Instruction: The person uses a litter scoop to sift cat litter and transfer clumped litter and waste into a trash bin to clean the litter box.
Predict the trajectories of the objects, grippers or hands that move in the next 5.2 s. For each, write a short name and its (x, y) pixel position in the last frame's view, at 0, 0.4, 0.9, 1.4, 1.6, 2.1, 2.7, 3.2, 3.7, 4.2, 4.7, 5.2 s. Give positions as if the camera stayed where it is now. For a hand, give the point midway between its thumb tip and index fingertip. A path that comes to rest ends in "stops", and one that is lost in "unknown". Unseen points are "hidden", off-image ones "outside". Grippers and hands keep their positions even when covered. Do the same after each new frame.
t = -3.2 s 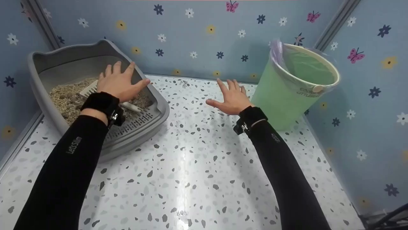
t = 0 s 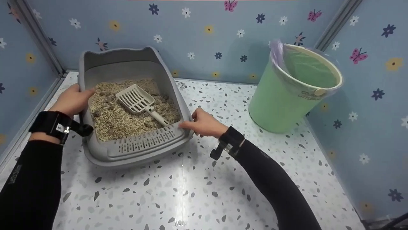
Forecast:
gray plastic litter box: (135, 109) (145, 110) (158, 113) (166, 116) (168, 117) (174, 121) stops
beige slotted litter scoop: (141, 103) (141, 103) (141, 103) (141, 103) (141, 103) (141, 103) (141, 103) (170, 103) (171, 105) (164, 93) (167, 90) (177, 87)
right hand: (182, 119) (185, 111) (194, 107) (201, 108) (203, 110) (210, 115) (214, 110) (191, 129) (194, 134) (190, 120) (196, 102) (212, 96)

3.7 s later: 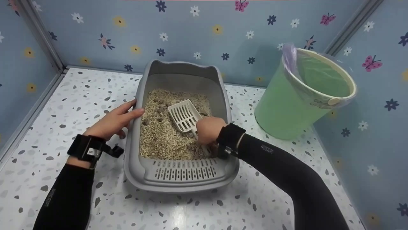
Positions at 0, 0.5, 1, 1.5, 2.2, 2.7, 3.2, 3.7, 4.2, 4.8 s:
beige slotted litter scoop: (189, 121) (184, 112) (189, 110) (209, 118) (218, 136) (215, 136) (210, 135) (204, 135) (198, 135) (192, 135)
right hand: (199, 139) (196, 124) (203, 107) (222, 102) (223, 115) (224, 122) (219, 123) (210, 129) (201, 130) (197, 130)

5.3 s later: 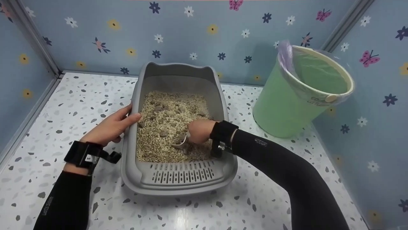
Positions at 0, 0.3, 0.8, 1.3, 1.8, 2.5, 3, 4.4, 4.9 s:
beige slotted litter scoop: (181, 137) (181, 137) (180, 137) (180, 136) (180, 133) (177, 126) (176, 119) (181, 108) (186, 106)
right hand: (190, 135) (189, 135) (186, 136) (187, 136) (189, 136) (186, 132) (185, 126) (189, 117) (196, 114)

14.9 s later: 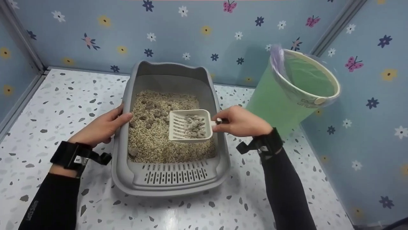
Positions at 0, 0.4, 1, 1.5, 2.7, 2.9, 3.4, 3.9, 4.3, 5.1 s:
beige slotted litter scoop: hidden (190, 126) (188, 128) (193, 128) (211, 110) (227, 97) (285, 54) (309, 53) (309, 62) (304, 61)

